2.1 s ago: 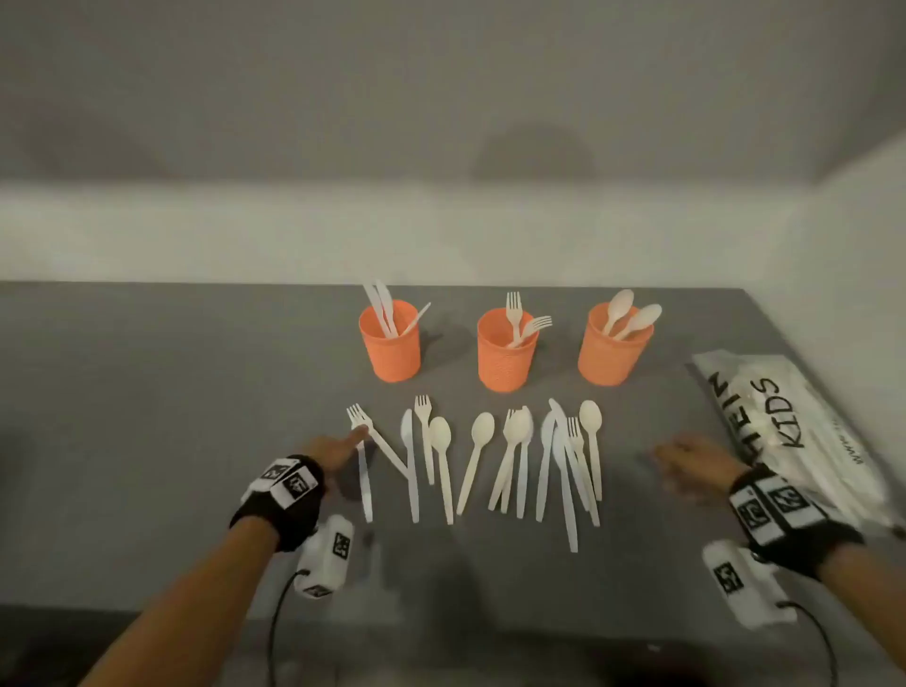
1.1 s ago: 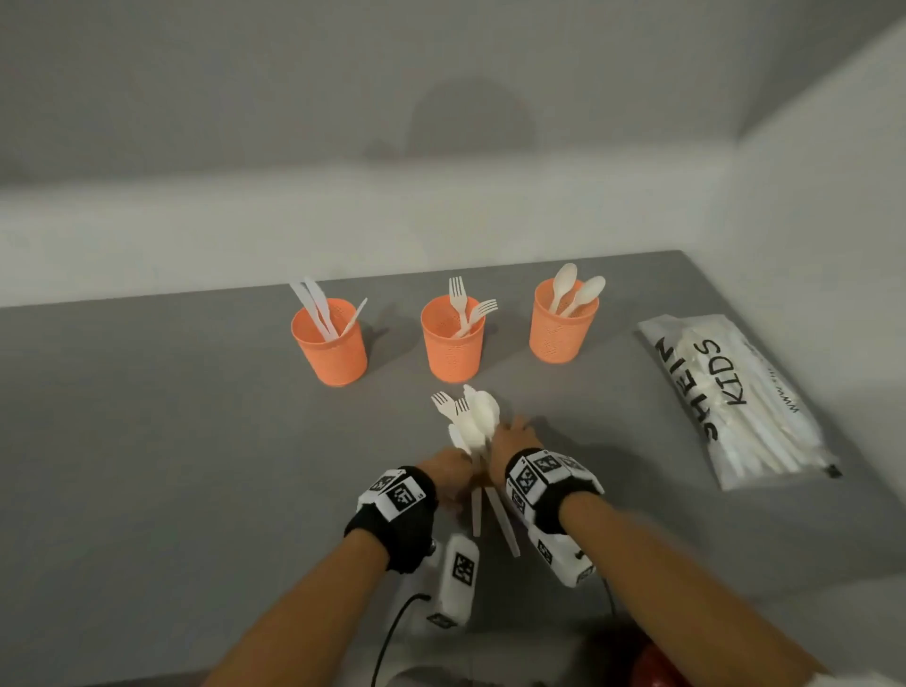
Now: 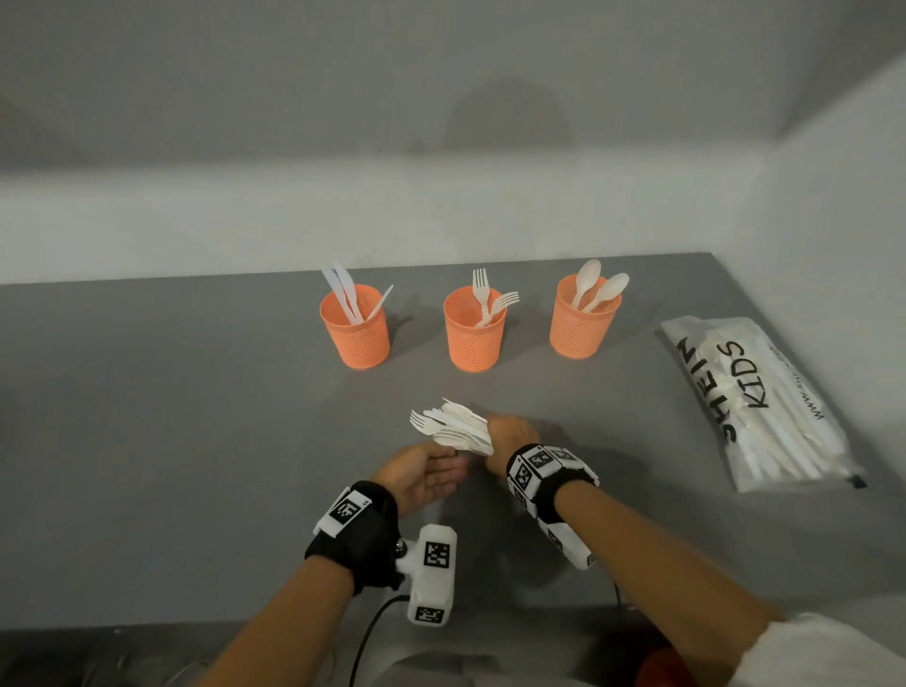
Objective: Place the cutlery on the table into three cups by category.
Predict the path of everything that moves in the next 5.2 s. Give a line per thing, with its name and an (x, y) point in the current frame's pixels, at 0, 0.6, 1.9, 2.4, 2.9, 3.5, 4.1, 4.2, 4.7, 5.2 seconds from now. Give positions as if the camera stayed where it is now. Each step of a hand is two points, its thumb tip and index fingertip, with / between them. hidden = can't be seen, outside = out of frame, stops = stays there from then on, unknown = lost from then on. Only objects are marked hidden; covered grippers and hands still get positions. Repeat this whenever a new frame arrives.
bunch of white plastic cutlery: (462, 429) (521, 324) (520, 334) (509, 364) (520, 352) (507, 380) (515, 392) (513, 395) (522, 394) (538, 375)
small bunch of white plastic knives: hidden hidden hidden hidden hidden hidden (450, 302) (458, 306) (455, 297) (456, 321)
left hand: (447, 450)/(464, 454) (467, 421)/(502, 441) (513, 363)/(543, 370) (544, 401)/(546, 405) (515, 392)/(510, 407) (470, 327)/(473, 336) (475, 304)/(471, 305) (485, 307)/(479, 305) (474, 290)/(477, 307) (490, 308)/(484, 317)
right hand: (491, 453)/(492, 432) (498, 348)/(497, 348) (487, 343)/(500, 324) (476, 357)/(459, 361) (479, 359)/(480, 365) (470, 383)/(470, 382) (478, 400)/(487, 395) (474, 404)/(484, 400) (486, 398)/(494, 398) (497, 371)/(498, 364)

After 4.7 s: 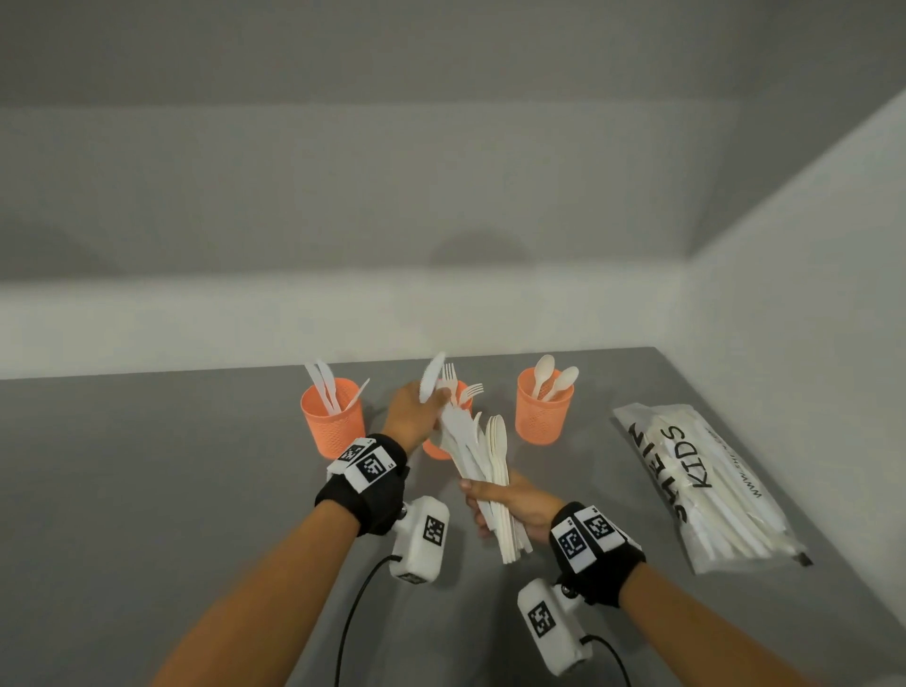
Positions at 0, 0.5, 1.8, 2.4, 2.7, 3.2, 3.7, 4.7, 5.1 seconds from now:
bunch of white plastic cutlery: (488, 479) (502, 460) (472, 406) (425, 410) (415, 433) (447, 401) (483, 416) (489, 407) (490, 406)
small bunch of white plastic knives: (428, 391) (427, 412) (314, 343) (351, 389) stops
small bunch of white plastic knives: hidden hidden hidden hidden hidden hidden hidden (459, 372) (412, 383)
left hand: (444, 384)/(448, 399) (458, 400)/(453, 408) (321, 324)/(328, 353) (406, 376)/(411, 384) (430, 408)/(431, 415) (464, 377)/(448, 382) (455, 370)/(457, 372) (454, 375)/(445, 369) (384, 339)/(403, 340)
right hand: (456, 484)/(463, 484) (466, 458)/(467, 451) (439, 414)/(450, 412) (391, 429)/(401, 421) (385, 461)/(387, 459) (430, 435)/(427, 426) (449, 432)/(454, 424) (465, 400)/(462, 408) (467, 407)/(462, 410)

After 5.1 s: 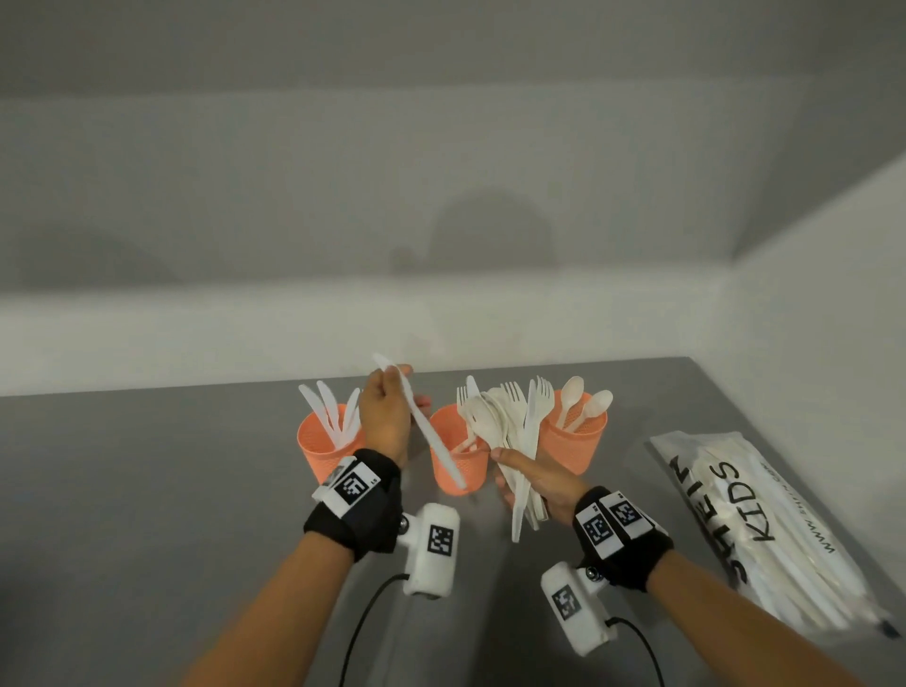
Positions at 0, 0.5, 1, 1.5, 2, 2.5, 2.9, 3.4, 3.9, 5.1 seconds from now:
bunch of white plastic cutlery: (514, 450) (508, 448) (514, 447) (504, 449) (504, 448) (485, 439) (472, 433) (472, 417) (474, 426) (512, 428)
small bunch of white plastic knives: (422, 422) (427, 434) (410, 388) (467, 386) (457, 380) (428, 388) (354, 427) (300, 372) (328, 397) (354, 423)
left hand: (389, 370)/(411, 370) (450, 396)/(451, 406) (390, 341)/(410, 355) (485, 385)/(488, 400) (480, 381)/(475, 397) (441, 370)/(446, 376) (335, 369)/(348, 386) (303, 330)/(316, 368) (331, 365)/(328, 363) (518, 413)/(516, 412)
right hand: (487, 451)/(481, 455) (474, 472)/(464, 458) (487, 473)/(485, 472) (476, 470)/(486, 469) (468, 474)/(476, 477) (456, 435)/(459, 447) (439, 438)/(447, 443) (445, 416)/(459, 432) (451, 424)/(454, 432) (506, 437)/(517, 435)

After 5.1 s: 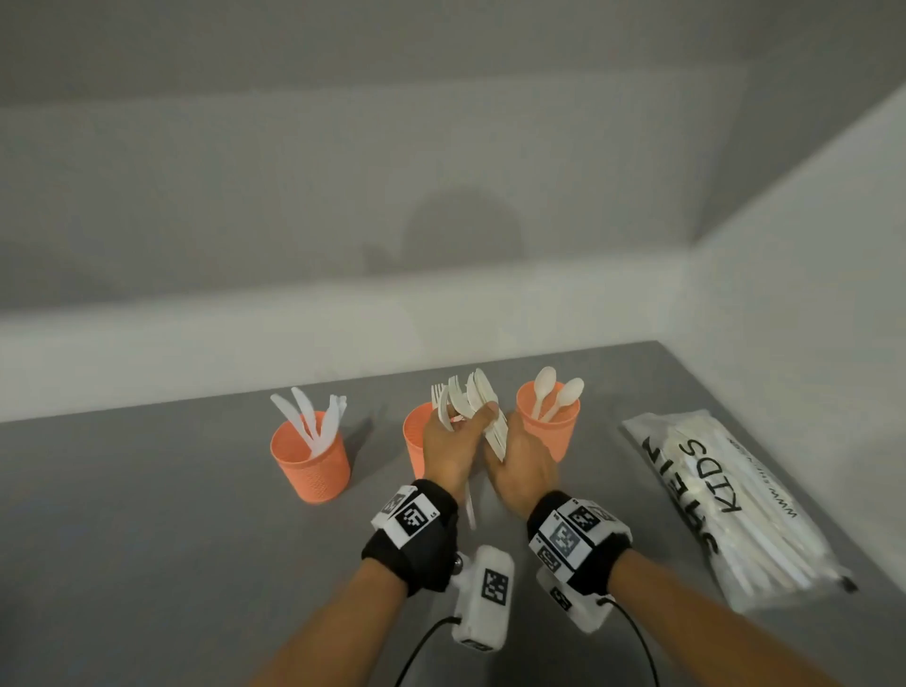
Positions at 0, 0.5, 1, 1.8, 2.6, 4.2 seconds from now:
bunch of white plastic cutlery: (486, 422) (505, 429) (536, 438) (529, 428) (555, 381) hidden
small bunch of white plastic forks: (453, 425) (459, 427) (405, 382) (446, 422) hidden hidden
single white plastic fork: hidden hidden hidden hidden (479, 400) (448, 408)
left hand: (489, 407)/(488, 405) (470, 414)/(487, 414) (395, 331)/(412, 354) (451, 361)/(455, 363) (456, 372)/(468, 366) (457, 403)/(442, 390)
right hand: (480, 431)/(491, 428) (478, 440)/(477, 428) (511, 432)/(519, 452) (517, 404)/(508, 423) (540, 370)/(535, 397) (534, 371)/(527, 371)

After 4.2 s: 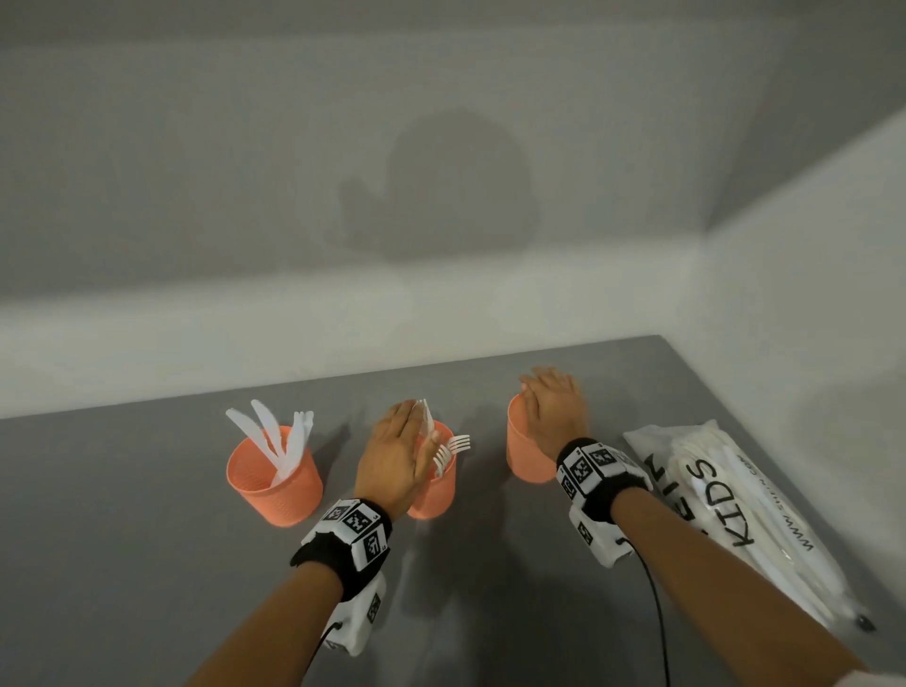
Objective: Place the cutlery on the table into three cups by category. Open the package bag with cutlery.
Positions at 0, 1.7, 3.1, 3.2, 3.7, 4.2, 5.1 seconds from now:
translucent zip bag of cutlery: (750, 518) hidden hidden hidden hidden hidden (470, 565)

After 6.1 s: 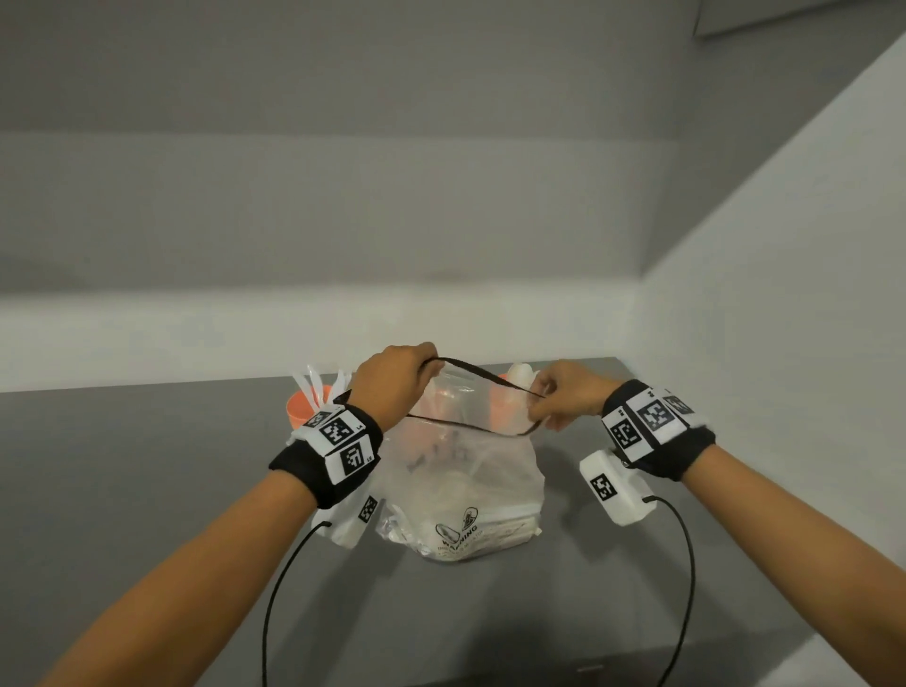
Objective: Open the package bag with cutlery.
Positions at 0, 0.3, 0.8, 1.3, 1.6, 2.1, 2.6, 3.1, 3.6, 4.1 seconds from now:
translucent zip bag of cutlery: (462, 470) (464, 482) (461, 497) (464, 498) (453, 504) (463, 506) (457, 516) (470, 510) (468, 511) (466, 518)
left hand: (442, 357)/(431, 367) (429, 446)/(412, 423) (387, 431)/(402, 425) (420, 478)/(424, 493) (376, 438)/(392, 456) (426, 498)/(408, 515) (384, 473)/(408, 481) (424, 492)/(420, 505) (431, 463)/(409, 451) (415, 464)/(414, 491)
right hand: (530, 413)/(531, 407) (537, 380)/(530, 378) (495, 493)/(523, 502) (525, 413)/(517, 417) (483, 508)/(494, 515) (526, 452)/(517, 453) (478, 526)/(488, 534) (520, 463)/(508, 468) (509, 489)/(524, 476) (523, 469)/(517, 487)

